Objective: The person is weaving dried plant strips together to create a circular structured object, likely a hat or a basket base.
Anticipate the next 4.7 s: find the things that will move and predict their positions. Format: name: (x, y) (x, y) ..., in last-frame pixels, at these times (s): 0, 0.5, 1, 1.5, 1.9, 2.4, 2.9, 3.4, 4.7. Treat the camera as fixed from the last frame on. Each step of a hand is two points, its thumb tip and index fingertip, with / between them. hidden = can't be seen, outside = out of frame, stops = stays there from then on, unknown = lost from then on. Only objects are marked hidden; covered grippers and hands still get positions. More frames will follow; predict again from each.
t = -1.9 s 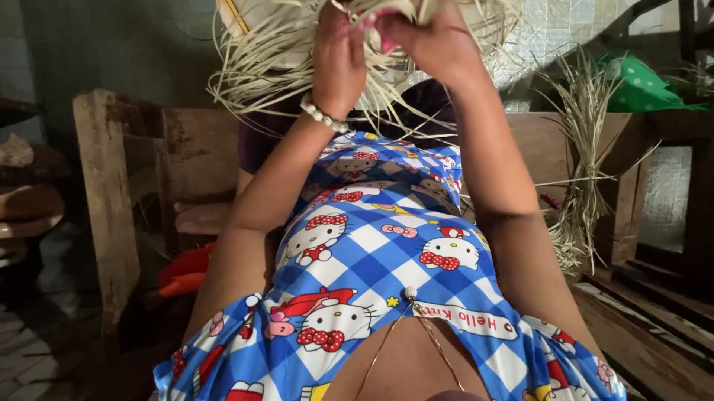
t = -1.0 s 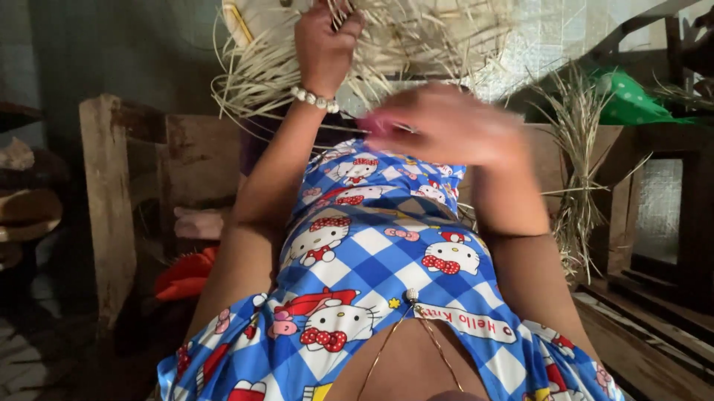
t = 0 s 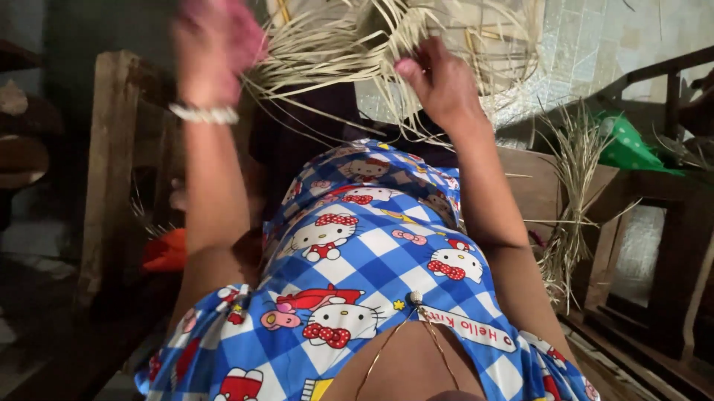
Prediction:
round woven straw piece with loose strips: (379, 28) (409, 41) (551, 29) (447, 26) (443, 27) (442, 17) (458, 24) (465, 28) (472, 12)
left hand: (225, 12)/(228, 14) (336, 61)/(349, 75) unknown
right hand: (392, 69)/(413, 60) (451, 99)/(438, 93) (562, 95)/(569, 73) (416, 80)/(430, 68) (421, 88)/(422, 63) (440, 101)/(453, 98) (509, 68)/(511, 61) (504, 49)/(500, 34) (504, 39)/(492, 27)

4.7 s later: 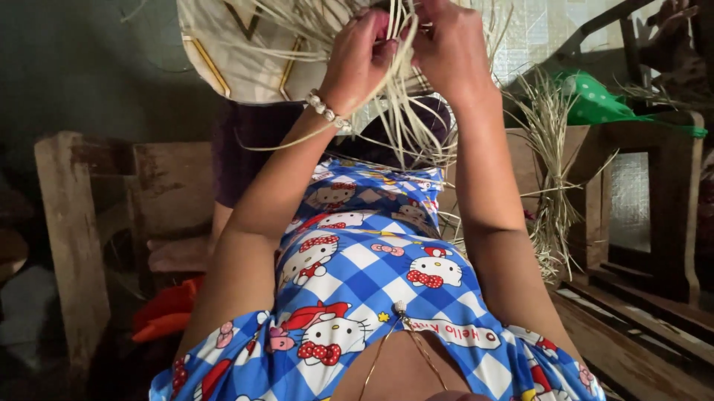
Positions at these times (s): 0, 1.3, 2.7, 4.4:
round woven straw piece with loose strips: (393, 22) (386, 35) (370, 33) (367, 38)
left hand: (393, 41)/(388, 37) (397, 41)/(373, 53) (369, 60)/(365, 69) (343, 12)/(351, 2)
right hand: (428, 40)/(413, 33) (420, 48)/(424, 40) (394, 48)/(387, 58) (402, 42)/(397, 52)

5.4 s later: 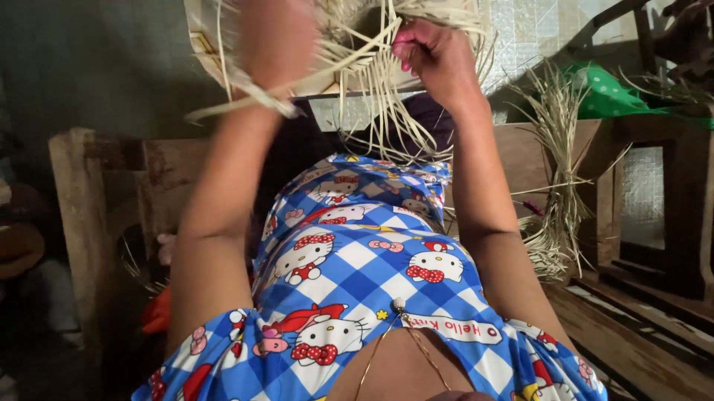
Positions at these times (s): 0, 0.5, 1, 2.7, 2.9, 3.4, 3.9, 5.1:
round woven straw piece with loose strips: (374, 28) (382, 41) (385, 43) (385, 51) (390, 49) (397, 53) (384, 48) (377, 55)
right hand: (403, 46)/(395, 51) (414, 68)/(411, 62) (404, 61)/(406, 56) unknown

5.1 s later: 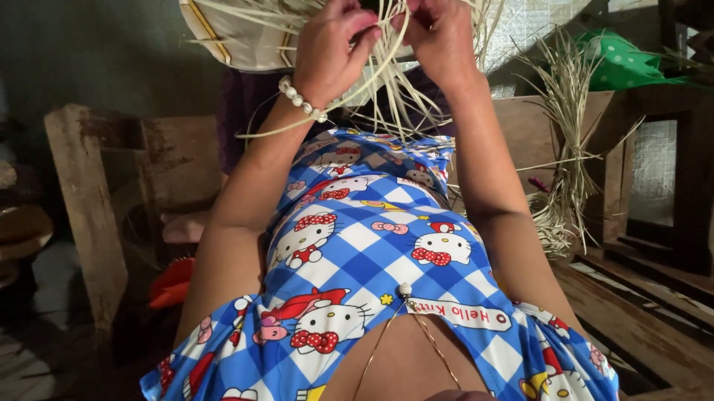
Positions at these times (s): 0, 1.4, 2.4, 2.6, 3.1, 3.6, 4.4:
left hand: (378, 30)/(375, 21) (393, 40)/(394, 27) (394, 41)/(395, 30) (397, 39)/(397, 35) (394, 26)/(402, 25) (400, 31)/(397, 34) (400, 31)/(399, 34)
right hand: (401, 18)/(400, 22) (401, 17)/(398, 15) (434, 5)/(416, 12) (408, 17)/(403, 20) (424, 23)/(426, 22) (409, 25)/(410, 20) (404, 65)/(409, 65)

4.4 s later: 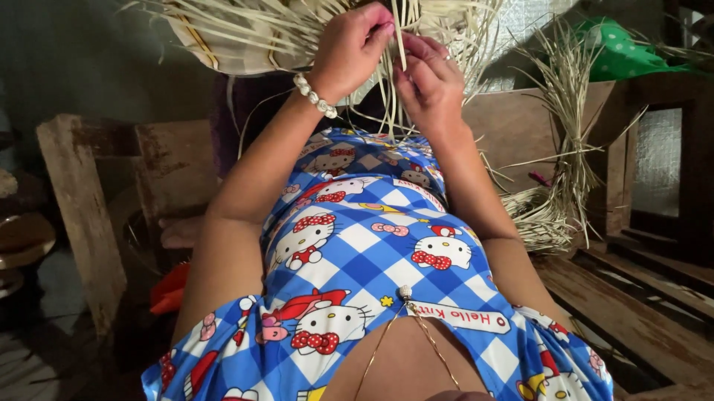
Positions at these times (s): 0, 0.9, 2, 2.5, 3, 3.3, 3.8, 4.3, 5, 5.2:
round woven straw piece with loose strips: (382, 20) (374, 29) (363, 26) (362, 20) (365, 21) (361, 24) (361, 21) (360, 27) (349, 11) (348, 17)
left hand: (391, 28)/(389, 32) (384, 38)/(386, 34) (367, 51)/(366, 41) (367, 35)/(363, 24) (374, 24)/(373, 18) (380, 47)/(374, 33) (380, 42)/(381, 31) (377, 53)/(385, 42) (350, 11)/(359, 1) (358, 10)/(361, 0)
right hand: (395, 63)/(400, 63) (392, 61)/(391, 47) (384, 32)/(374, 53) outside/(422, 5) (377, 27)/(381, 10) outside (418, 56)/(422, 48) (387, 68)/(389, 57) (436, 3)/(442, 0) (376, 41)/(367, 37)

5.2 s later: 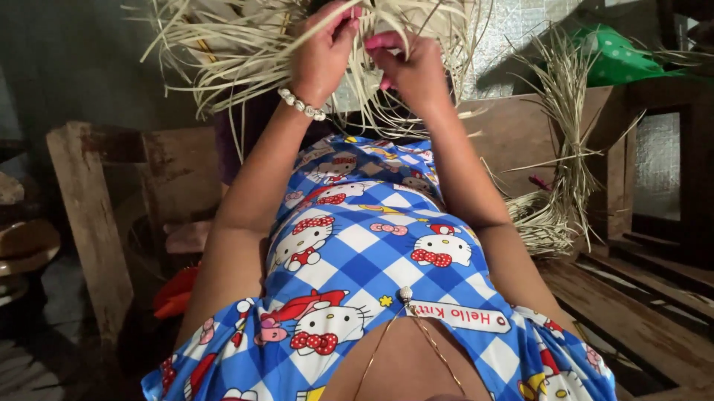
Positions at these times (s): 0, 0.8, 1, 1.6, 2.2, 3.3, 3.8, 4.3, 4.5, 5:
left hand: (358, 21)/(360, 12) (367, 36)/(369, 24) (364, 33)/(367, 28) (375, 44)/(364, 37) (372, 31)/(364, 43) (369, 36)/(361, 46) (361, 38)/(372, 33) (358, 40)/(360, 34) (368, 40)/(363, 38) (367, 51)/(361, 44)
right hand: (375, 50)/(366, 47) (381, 46)/(374, 38) (368, 56)/(368, 44) (375, 13)/(368, 27) (376, 35)/(377, 22) (395, 45)/(400, 50) (382, 58)/(383, 50) (371, 54)/(372, 65) (378, 54)/(371, 57) (379, 42)/(369, 45)

